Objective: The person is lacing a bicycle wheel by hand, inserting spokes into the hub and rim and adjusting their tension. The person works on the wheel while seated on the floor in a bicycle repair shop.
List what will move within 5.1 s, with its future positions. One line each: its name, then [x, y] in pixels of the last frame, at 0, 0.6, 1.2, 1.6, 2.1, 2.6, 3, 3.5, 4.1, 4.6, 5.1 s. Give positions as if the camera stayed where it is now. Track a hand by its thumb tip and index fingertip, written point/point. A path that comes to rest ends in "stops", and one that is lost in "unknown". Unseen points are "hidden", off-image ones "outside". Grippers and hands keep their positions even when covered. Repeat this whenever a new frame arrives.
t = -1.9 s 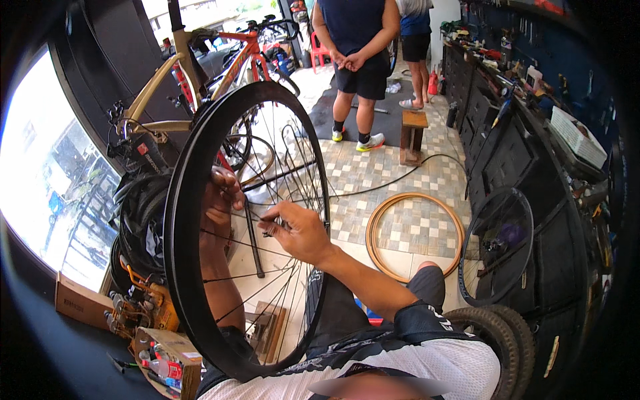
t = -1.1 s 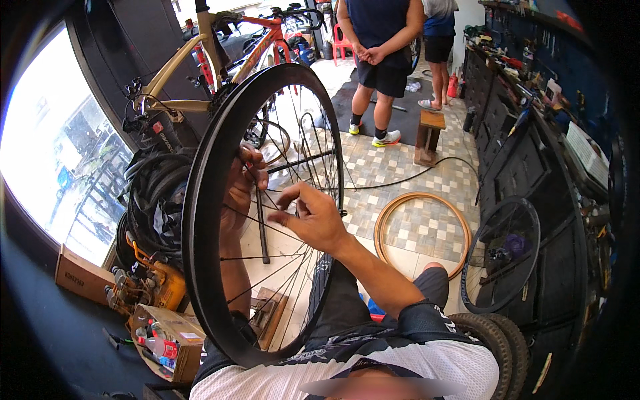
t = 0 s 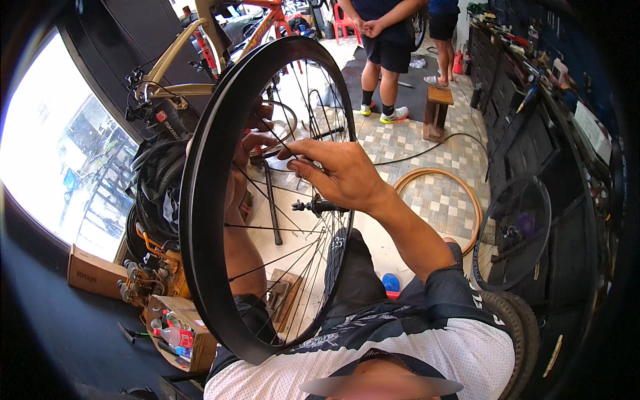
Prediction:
black deep-rim bicycle wheel: [275, 200] [274, 198] [280, 195] [281, 192] [282, 192] [288, 188] [279, 189] [285, 189] [286, 190] [288, 189] [306, 189]
thin black spoke: hidden hidden hidden [306, 137] [306, 136] [307, 153] [344, 140] [362, 127] [340, 136] [336, 150] [338, 149]
left hand: [220, 143]/[240, 99] [247, 114]/[272, 94] [266, 100]/[289, 85] [267, 95]/[289, 86] [275, 98]/[295, 83] [281, 92]/[292, 88] [261, 96]/[278, 83] [274, 101]/[291, 93] [279, 93]/[285, 85] [277, 95]/[285, 84] [308, 96]/[298, 77]
right hand: [295, 167]/[288, 148] [296, 162]/[293, 145] [310, 157]/[308, 141] [311, 155]/[309, 139] [310, 154]/[309, 138] [307, 160]/[304, 149] [338, 150]/[334, 139] [353, 134]/[351, 132] [331, 130]/[328, 132] [332, 153]/[335, 147] [345, 146]/[351, 158]

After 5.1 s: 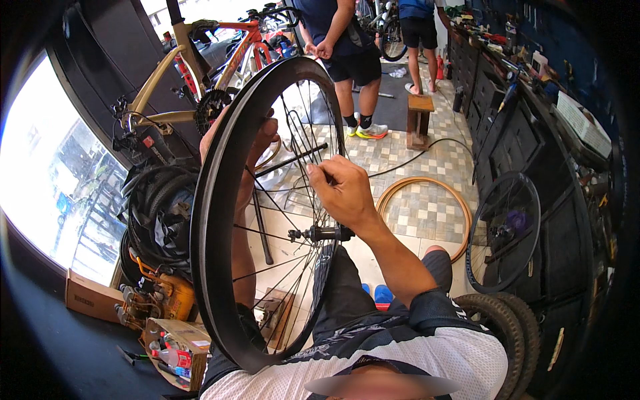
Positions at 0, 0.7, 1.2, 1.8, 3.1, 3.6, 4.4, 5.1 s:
thin black spoke: [305, 172] [295, 167] [288, 171] [299, 143] [382, 204] [367, 230] [345, 215] [323, 208]
left hand: [269, 126]/[259, 107] [268, 127]/[272, 116] [265, 133]/[276, 132] [293, 129]/[299, 133] [321, 190]/[330, 184] [306, 195]/[309, 192] [306, 201]/[311, 191] [312, 201]/[315, 187]
right hand: [310, 169]/[318, 179] [297, 173]/[307, 178] [293, 180]/[300, 174] [296, 104]/[304, 105] [436, 198]/[435, 196] [420, 250]/[421, 244] [375, 216]/[379, 215] [335, 212]/[339, 207]

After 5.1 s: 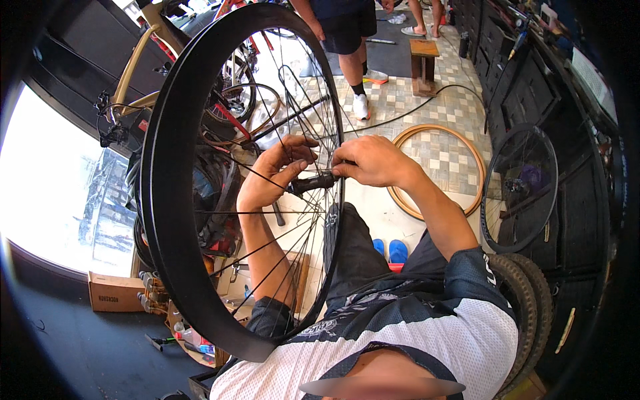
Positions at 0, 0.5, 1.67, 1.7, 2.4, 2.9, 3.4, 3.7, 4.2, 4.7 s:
left hand: [307, 163]/[310, 147] [305, 168]/[311, 140] [282, 198]/[283, 193] [281, 198]/[282, 192] [219, 163]/[223, 161] [305, 135]/[314, 136] [298, 139]/[302, 127] [287, 133]/[265, 90] [217, 109]/[232, 78] [203, 105]/[222, 77]
right hand: [336, 172]/[340, 165] [318, 176]/[319, 169] [307, 207]/[319, 181] [308, 207]/[319, 180] [320, 208]/[320, 189] [326, 200]/[329, 170] [305, 128]/[298, 125] [297, 131]/[293, 125] [299, 130]/[297, 125] [314, 108]/[312, 96]

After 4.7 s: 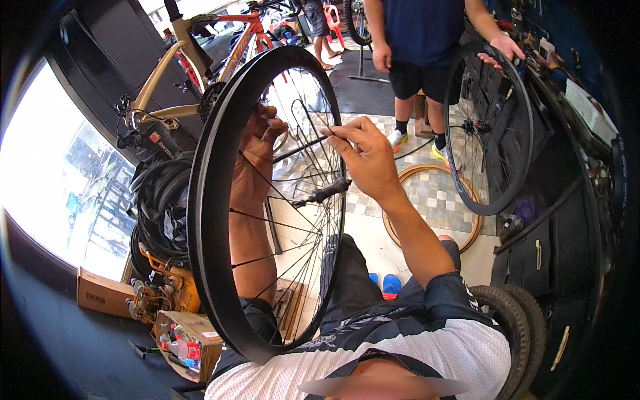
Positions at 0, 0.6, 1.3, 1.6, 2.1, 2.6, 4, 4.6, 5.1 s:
black deep-rim bicycle wheel: [272, 203] [260, 207] [275, 214] [267, 222] [266, 212] [268, 208] [252, 216] [255, 213] [253, 207]
left hand: [236, 126]/[255, 104] [218, 132]/[238, 116] [202, 130]/[204, 106] [187, 151]/[187, 122] [192, 137]/[208, 125] [199, 135]/[215, 122] [210, 137]/[233, 119] [215, 132]/[236, 114] [214, 135]/[231, 124]
right hand: [328, 142]/[326, 131] [283, 172]/[279, 156] [232, 175]/[231, 157] [235, 172]/[240, 156] [237, 176]/[244, 159] [244, 169]/[249, 154] [256, 166]/[256, 158] [283, 141]/[282, 137] [297, 142]/[296, 132]

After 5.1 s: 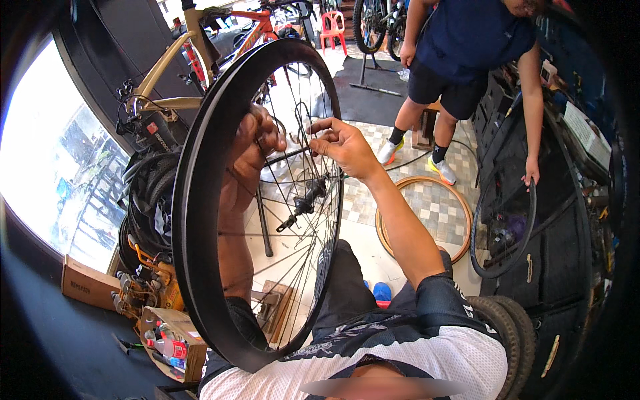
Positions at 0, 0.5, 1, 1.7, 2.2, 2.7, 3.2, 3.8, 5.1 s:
black deep-rim bicycle wheel: [265, 204] [284, 196] [277, 199] [279, 205] [273, 202] [275, 200] [284, 199] [285, 200] [281, 204]
left hand: [242, 124]/[258, 116] [254, 208]/[257, 190] [241, 204]/[253, 187] [226, 202]/[259, 191] [234, 158]/[241, 122] [257, 140]/[247, 110] [254, 147]/[259, 123] [265, 142]/[259, 115] [249, 159]/[263, 144]
right hand: [311, 143]/[310, 133] [336, 140]/[334, 130] [317, 142]/[321, 138] [304, 164]/[301, 149] [287, 191]/[287, 176] [298, 160]/[295, 138] [286, 180]/[284, 166] [284, 182]/[292, 170] [280, 188]/[287, 172]

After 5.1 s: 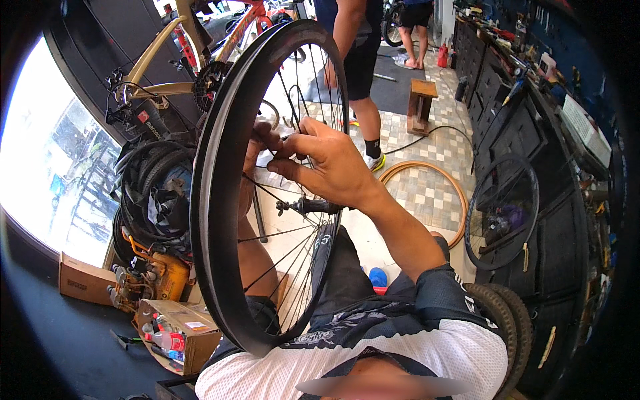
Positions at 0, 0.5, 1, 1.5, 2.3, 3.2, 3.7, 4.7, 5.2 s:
black deep-rim bicycle wheel: [275, 188] [268, 187] [270, 185] [271, 185] [268, 189] [252, 191] [259, 183] [245, 196] [273, 182]
thin black spoke: hidden hidden [291, 139] [283, 147] [297, 122] [370, 201] [379, 191] [357, 203] [339, 197]
left hand: [240, 141]/[255, 125] [249, 146]/[250, 138] [284, 124]/[281, 107] [289, 123]/[288, 96] [281, 135]/[308, 157] [291, 176]/[307, 179] [301, 189]/[307, 196] [288, 194]/[297, 187] [313, 194]/[319, 199]
right hand: [274, 171]/[280, 154] [279, 170]/[285, 150] [293, 154]/[299, 118] [287, 157]/[291, 120] [287, 92]/[291, 82] [422, 200]/[432, 197] [416, 197]/[424, 191] [389, 207]/[391, 204] [352, 200]/[354, 197]

